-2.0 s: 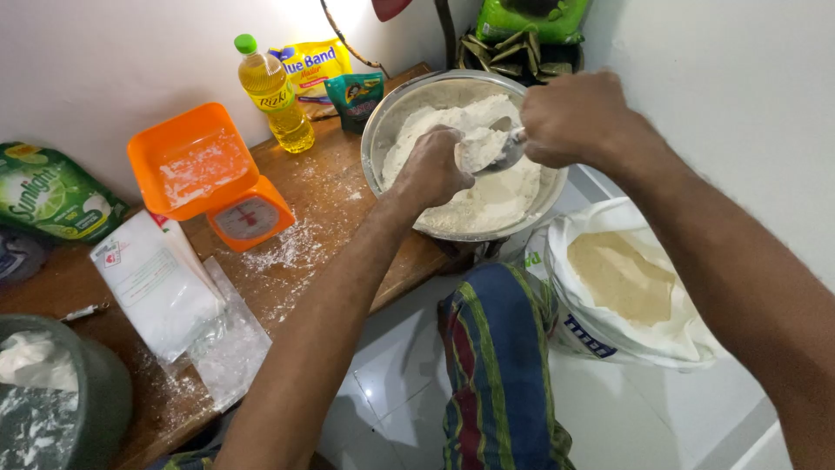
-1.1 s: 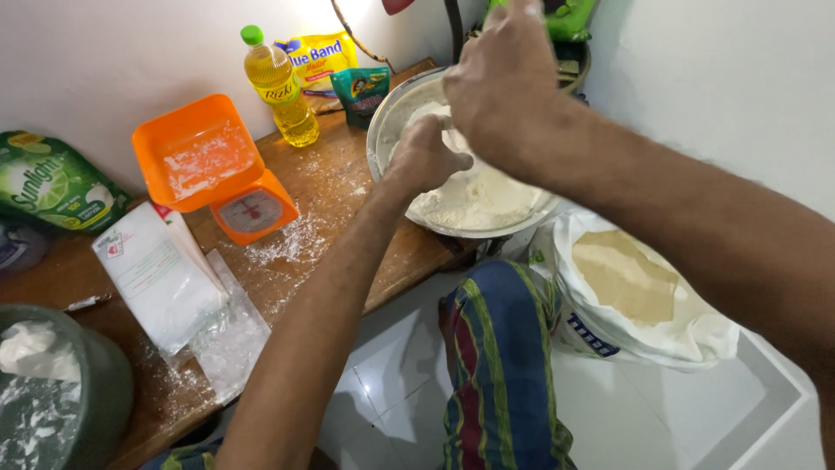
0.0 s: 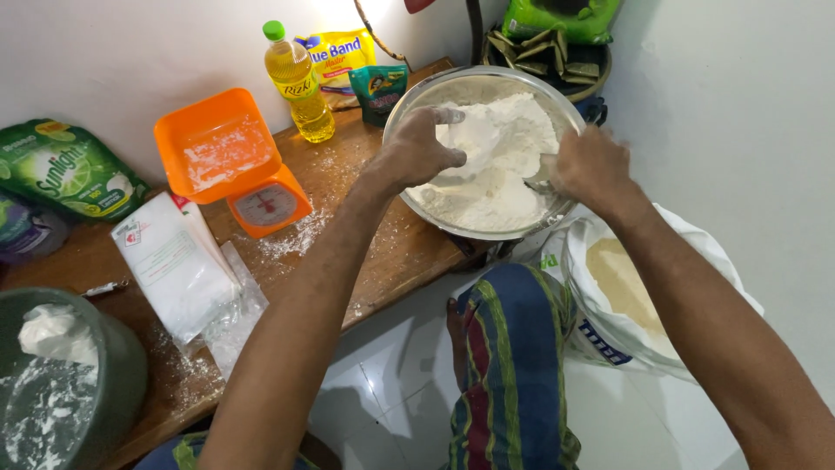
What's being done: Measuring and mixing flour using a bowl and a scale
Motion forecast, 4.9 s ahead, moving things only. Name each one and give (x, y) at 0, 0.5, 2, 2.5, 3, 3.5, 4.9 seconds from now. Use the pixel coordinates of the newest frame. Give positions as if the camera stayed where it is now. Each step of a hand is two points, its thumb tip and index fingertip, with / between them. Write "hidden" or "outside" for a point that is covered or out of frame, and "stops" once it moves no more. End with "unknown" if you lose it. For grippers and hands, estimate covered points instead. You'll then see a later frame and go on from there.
small clear plastic bag of flour: (472, 144) (449, 148) (446, 135) (434, 123) (251, 101) (230, 142) (221, 141)
left hand: (473, 155)/(462, 119) (449, 149)/(441, 119) (428, 131)/(431, 121) (430, 130)/(416, 100) (227, 94)/(221, 68) (218, 140)/(209, 116) (185, 135)/(156, 125)
right hand: (550, 157)/(571, 147) (471, 119)/(466, 127) (462, 102)/(459, 103) (456, 87)/(458, 90) (256, 51)/(259, 53) (242, 111)/(245, 117) (220, 111)/(238, 96)

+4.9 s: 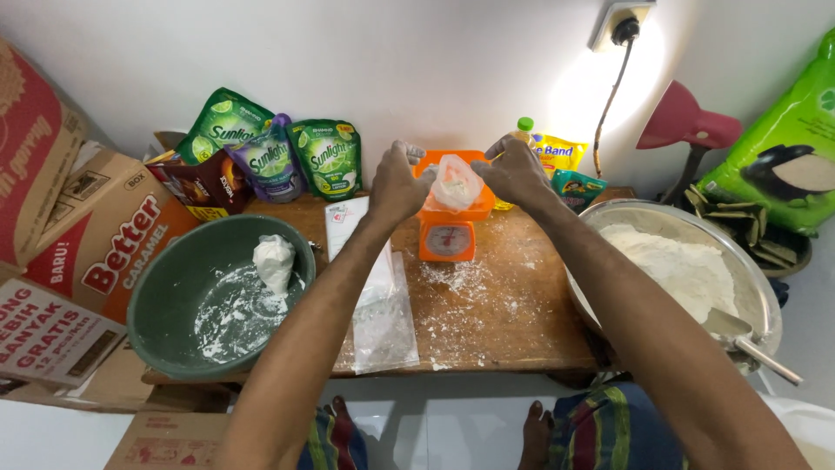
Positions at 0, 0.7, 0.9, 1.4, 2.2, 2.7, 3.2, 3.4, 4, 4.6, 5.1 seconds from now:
small clear plastic bag of flour: (455, 184) (456, 186) (455, 184) (469, 157) (655, 267) (628, 277) (634, 277) (634, 276) (626, 276) (631, 276) (636, 274)
metal flour scoop: (731, 330) (731, 330) (731, 330) (731, 330) (731, 330) (731, 330) (725, 333) (742, 329) (690, 332) (724, 311) (760, 286)
left hand: (436, 171)/(420, 157) (448, 181)/(413, 160) (441, 174)/(428, 173) (443, 141)/(450, 138) (636, 253)/(637, 231) (617, 262)/(618, 240) (621, 262)/(623, 241) (624, 263)/(626, 242) (624, 264)/(624, 242) (629, 262)/(631, 244) (638, 267)/(633, 244)
right hand: (470, 165)/(482, 160) (471, 181)/(474, 186) (479, 169)/(480, 174) (491, 134)/(483, 141) (686, 252)/(677, 258) (666, 260)/(662, 268) (734, 355)/(741, 343) (767, 344)/(770, 355) (707, 344)/(712, 349) (758, 336)/(754, 333) (815, 308)/(797, 302)

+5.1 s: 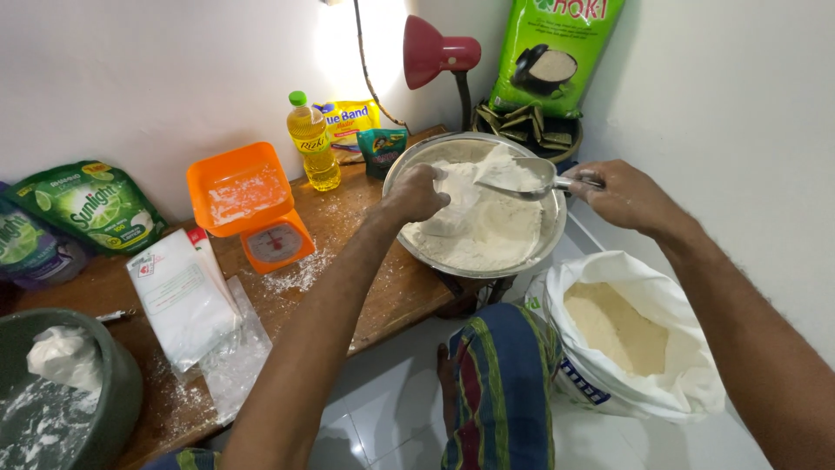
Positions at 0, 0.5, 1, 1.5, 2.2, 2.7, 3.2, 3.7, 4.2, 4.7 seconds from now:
small clear plastic bag of flour: (454, 204) (450, 216) (449, 220) (453, 218) (458, 207) (459, 207) (457, 207) (459, 203) (443, 173) (309, 138)
metal flour scoop: (522, 180) (486, 187) (479, 189) (474, 197) (541, 188) (517, 233) (509, 228) stops
left hand: (451, 197)/(444, 178) (451, 201)/(444, 177) (457, 207)/(446, 182) (465, 210)/(467, 182) (460, 203)/(444, 176) (458, 203)/(448, 178) (456, 204)/(446, 177) (454, 198)/(443, 177) (440, 161)/(427, 142) (301, 119)/(288, 97)
right hand: (564, 182)/(557, 181) (521, 184)/(519, 177) (499, 174)/(503, 168) (464, 149)/(470, 154) (560, 188)/(569, 202) (538, 237)/(544, 239) (467, 188)/(475, 197) (471, 178)/(475, 183) (461, 140)/(461, 144) (327, 92)/(327, 98)

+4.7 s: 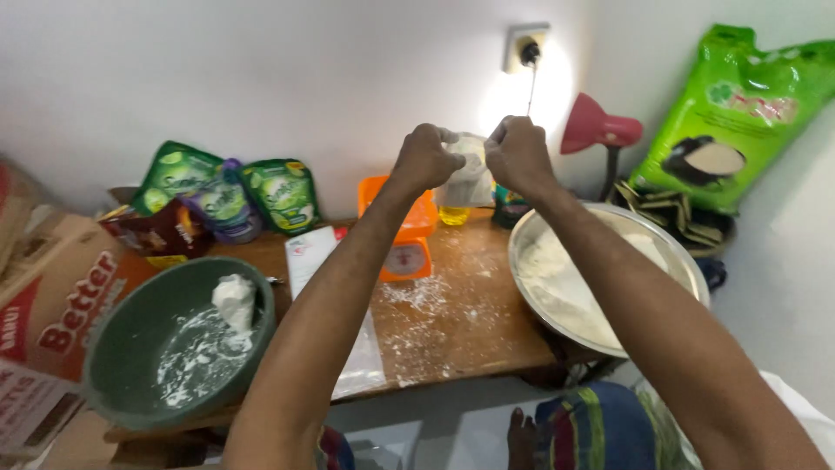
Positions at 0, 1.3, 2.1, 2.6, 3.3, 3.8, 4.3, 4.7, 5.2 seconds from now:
small clear plastic bag of flour: (467, 175) (395, 176) (386, 176) (386, 176) (398, 181) (408, 170) (517, 192) (567, 264) (566, 273)
left hand: (464, 158)/(457, 139) (393, 172)/(383, 154) (368, 169)/(354, 158) (329, 207)/(323, 195) (390, 170)/(389, 163) (391, 161)/(386, 155) (507, 180)/(504, 169) (558, 260)/(544, 239) (557, 270)/(553, 246)
right hand: (494, 141)/(491, 146) (411, 159)/(407, 163) (410, 140)/(431, 148) (447, 178)/(460, 179) (411, 164)/(416, 169) (421, 143)/(419, 148) (538, 157)/(537, 166) (585, 238)/(587, 245) (638, 319)/(658, 303)

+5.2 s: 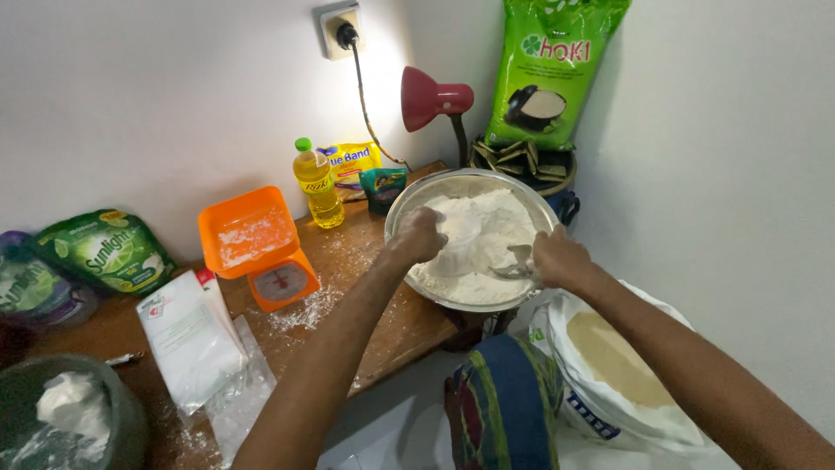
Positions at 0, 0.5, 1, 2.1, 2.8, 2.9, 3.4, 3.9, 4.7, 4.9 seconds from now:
metal flour scoop: (518, 264) (532, 219) (510, 246) (523, 197) (482, 213) (479, 211) (469, 222) (490, 233) (517, 247) (502, 254)
right hand: (529, 265)/(542, 245) (551, 217)/(560, 218) (531, 244)/(534, 245) (563, 201)/(563, 194) (499, 196)/(519, 204) (496, 187)/(519, 195) (464, 168)/(477, 188) (478, 178)/(495, 197) (538, 247)/(544, 250) (521, 261)/(526, 258)

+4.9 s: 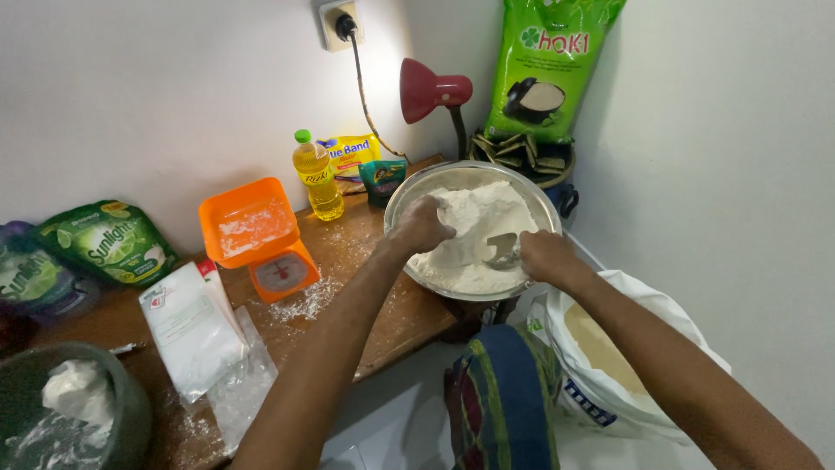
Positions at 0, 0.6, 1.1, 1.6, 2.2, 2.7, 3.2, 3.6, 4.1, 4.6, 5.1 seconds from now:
small clear plastic bag of flour: (461, 231) (459, 234) (468, 234) (466, 237) (465, 231) (455, 181) (311, 153) (239, 174) (252, 187) (246, 184) (246, 184)
left hand: (457, 235)/(442, 206) (457, 234)/(441, 208) (466, 225)/(445, 207) (454, 213)/(443, 221) (449, 197)/(440, 191) (434, 146)/(427, 144) (283, 111)/(279, 110) (209, 139)/(207, 139) (225, 156)/(213, 162) (207, 144)/(187, 163) (183, 172)/(169, 177)
right hand: (523, 258)/(528, 255) (472, 224)/(479, 221) (486, 214)/(485, 216) (477, 218)/(486, 221) (487, 207)/(493, 206) (472, 143)/(478, 149) (324, 106)/(332, 112) (246, 130)/(258, 139) (251, 149)/(265, 159) (241, 134)/(276, 150) (272, 117)/(301, 135)

